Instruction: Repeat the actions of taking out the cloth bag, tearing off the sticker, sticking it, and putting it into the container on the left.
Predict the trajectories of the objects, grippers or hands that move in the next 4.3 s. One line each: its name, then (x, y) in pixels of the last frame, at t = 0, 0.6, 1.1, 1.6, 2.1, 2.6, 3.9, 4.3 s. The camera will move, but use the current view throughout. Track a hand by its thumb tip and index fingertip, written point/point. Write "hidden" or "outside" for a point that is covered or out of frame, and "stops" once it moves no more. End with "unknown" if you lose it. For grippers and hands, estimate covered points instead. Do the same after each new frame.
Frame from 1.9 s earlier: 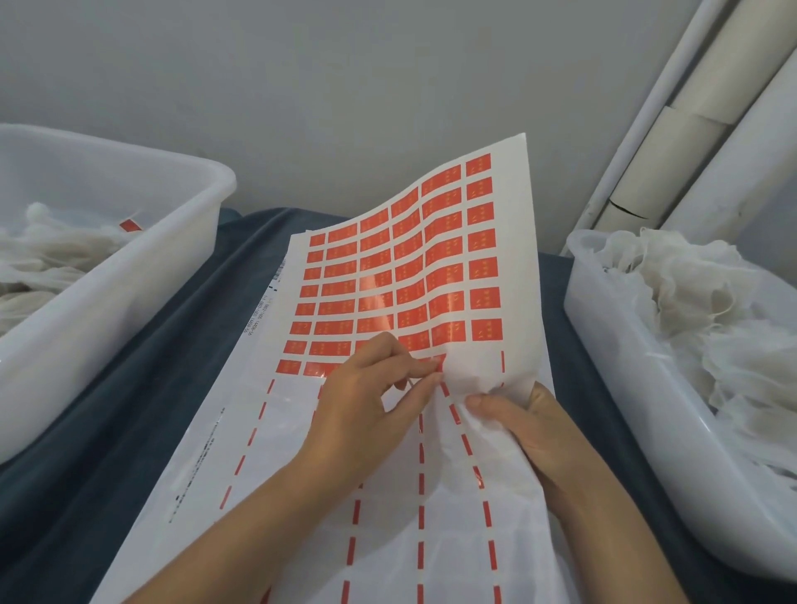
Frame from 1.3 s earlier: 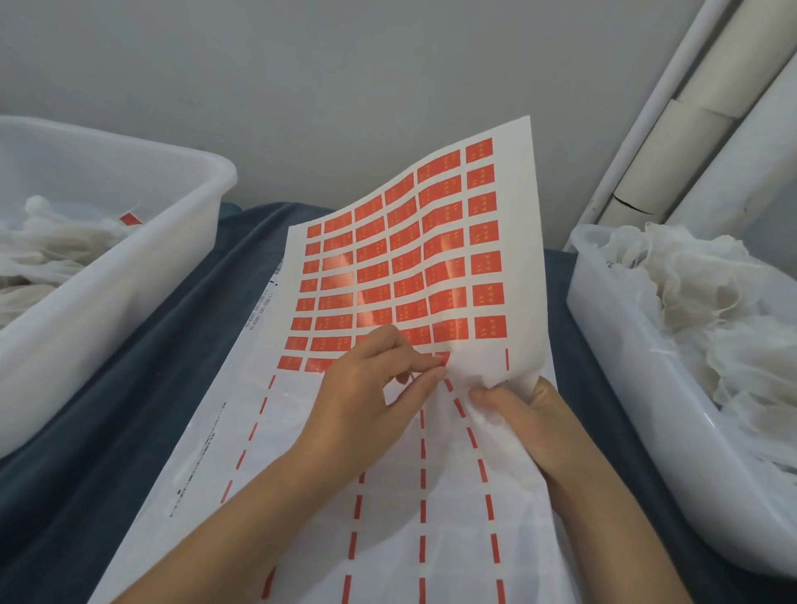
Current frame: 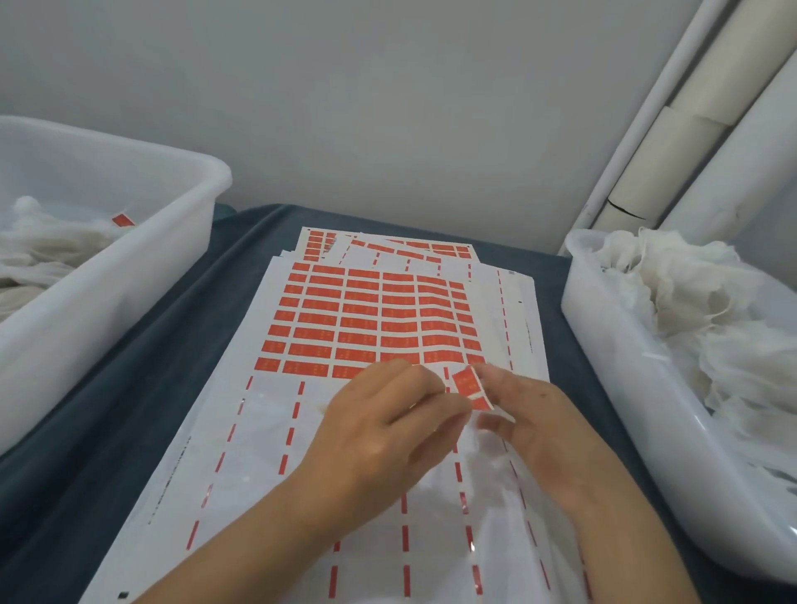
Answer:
red sticker label: (474, 390) (472, 307) (518, 295) (450, 395) (454, 390) (441, 378) (450, 386) (454, 384)
white drawstring cloth bag: (330, 411) hidden hidden (382, 394) (385, 397) (374, 387) (307, 405) hidden
left hand: (471, 403)/(464, 384) (483, 417)/(469, 347) (443, 383)/(448, 384) (439, 388)/(442, 395) (446, 385)/(450, 393) (439, 373)/(437, 380) (451, 387)/(458, 347) (447, 399)/(452, 370)
right hand: (478, 375)/(455, 369) (431, 410)/(456, 327) (463, 374)/(504, 312) (451, 395)/(446, 383) (455, 388)/(452, 376) (471, 372)/(473, 328) (465, 374)/(454, 370) (468, 382)/(468, 376)

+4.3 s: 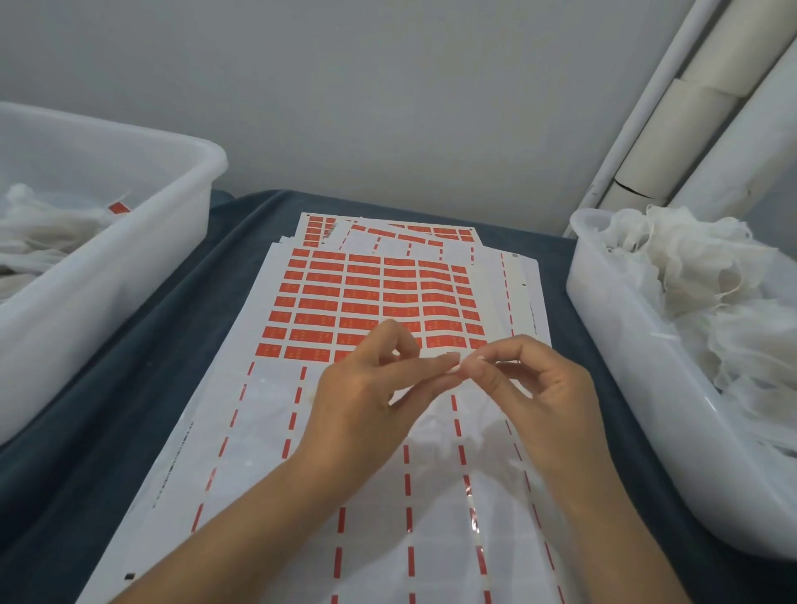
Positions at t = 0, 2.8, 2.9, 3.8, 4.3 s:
red sticker label: (457, 366) hidden hidden (25, 225) (25, 225)
white drawstring cloth bag: hidden hidden hidden (772, 318) (436, 395)
right hand: (470, 363)/(470, 357) (699, 418)/(696, 414) (695, 407)/(690, 413) outside/(782, 269) (447, 354)/(439, 349)

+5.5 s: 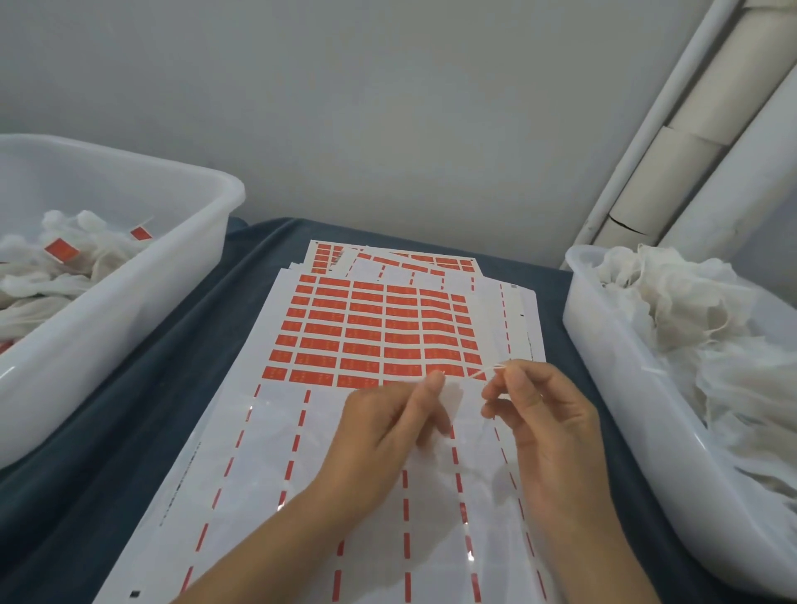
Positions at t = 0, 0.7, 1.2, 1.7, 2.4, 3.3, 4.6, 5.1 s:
white drawstring cloth bag: (446, 405) (441, 431) (467, 432) (463, 436) (480, 451) (472, 421) (465, 423) (455, 429)
left hand: (444, 375)/(460, 419) (443, 402)/(422, 445) (470, 420)/(468, 419) (463, 415)/(462, 412) (450, 395)/(443, 369) (466, 404)/(459, 396) (452, 398)/(450, 405) (382, 347)/(387, 360)
right hand: (512, 373)/(492, 365) (445, 395)/(435, 387) (468, 387)/(461, 374) (460, 397)/(449, 391) (447, 412)/(431, 386) (463, 391)/(446, 378) (459, 397)/(438, 385) (445, 396)/(435, 367)

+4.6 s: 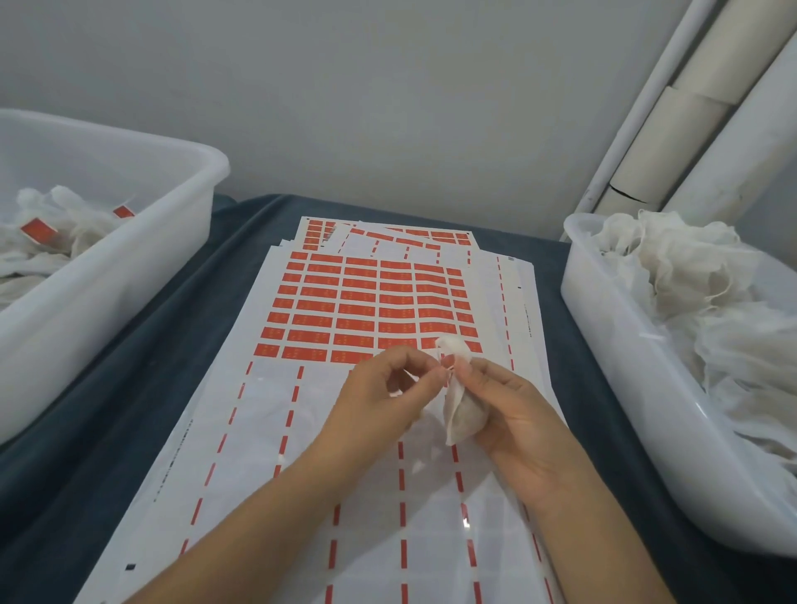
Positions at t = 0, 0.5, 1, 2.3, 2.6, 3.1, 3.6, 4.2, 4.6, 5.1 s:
sheet of red stickers: (364, 387) (364, 387) (364, 387) (360, 393) (360, 388) (360, 378) (344, 388) stops
white drawstring cloth bag: (460, 394) (448, 400) (356, 389) (401, 415) (401, 411) (371, 386) (387, 401) (407, 422) (406, 421) (379, 435)
red sticker label: (461, 343) (461, 343) (461, 343) (445, 326) (445, 328) (422, 297) (452, 381) (455, 301) (468, 289) (522, 277)
left hand: (446, 369)/(444, 376) (372, 319)/(377, 331) (381, 294)/(395, 296) (463, 333)/(472, 318) (459, 319)/(460, 309) (421, 282)/(414, 289) (446, 390)/(443, 376) (473, 420)/(462, 408) (463, 416)/(459, 409) (442, 374)/(449, 367)
right hand: (453, 368)/(431, 357) (438, 368)/(428, 339) (481, 363)/(500, 342) (460, 353)/(466, 333) (461, 352)/(466, 335) (465, 350)/(481, 321) (451, 371)/(436, 393) (444, 381)/(455, 316) (439, 381)/(461, 305) (467, 351)/(512, 292)

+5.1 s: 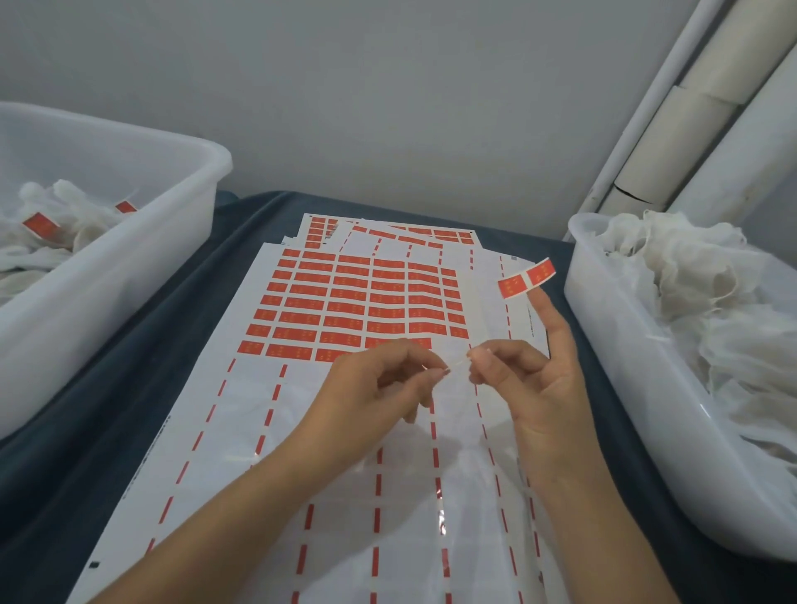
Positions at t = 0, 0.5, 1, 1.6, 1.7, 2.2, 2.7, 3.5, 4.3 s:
white drawstring cloth bag: (381, 435) (355, 447) (355, 446) (357, 444) (356, 445) (360, 439) (359, 439) hidden (384, 437)
red sticker label: (527, 278) (455, 369) (445, 370) (444, 369) (443, 370) (435, 363) (437, 370) (441, 369) (436, 355)
left hand: (445, 374)/(452, 367) (432, 364)/(432, 374) (433, 363)/(436, 372) (435, 364)/(437, 373) (433, 357)/(436, 373) (428, 357)/(425, 366) (434, 363)/(431, 373) (449, 381)/(451, 352) (427, 351)/(444, 344)
right hand: (470, 351)/(517, 292) (463, 362)/(448, 345) (456, 367)/(447, 357) (454, 367)/(446, 358) (454, 368)/(448, 360) (457, 360)/(452, 337) (449, 366)/(434, 351) (456, 368)/(445, 366) (447, 370)/(446, 351)

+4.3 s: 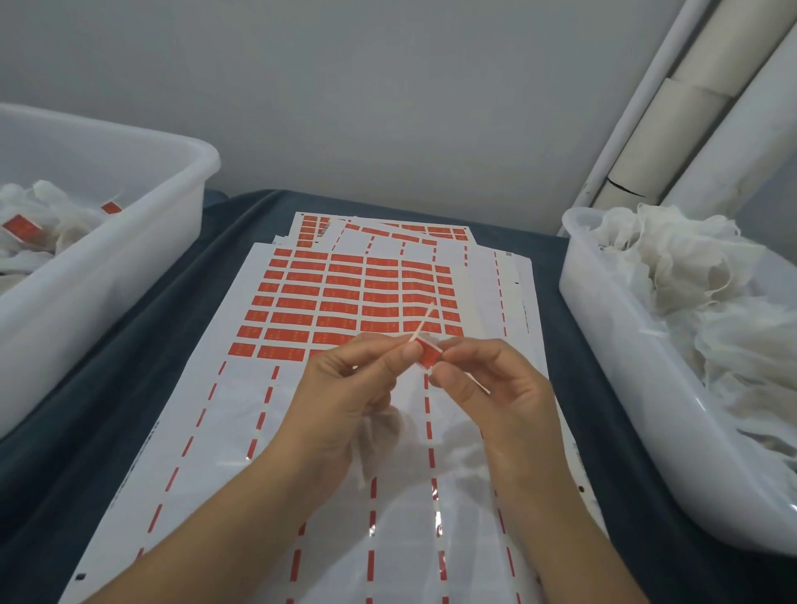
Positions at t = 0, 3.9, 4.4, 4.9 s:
white drawstring cloth bag: hidden (682, 349) (700, 366) (666, 319)
right hand: (440, 370)/(439, 350) (687, 357)/(674, 353) (685, 357)/(680, 345) (670, 256)/(671, 247)

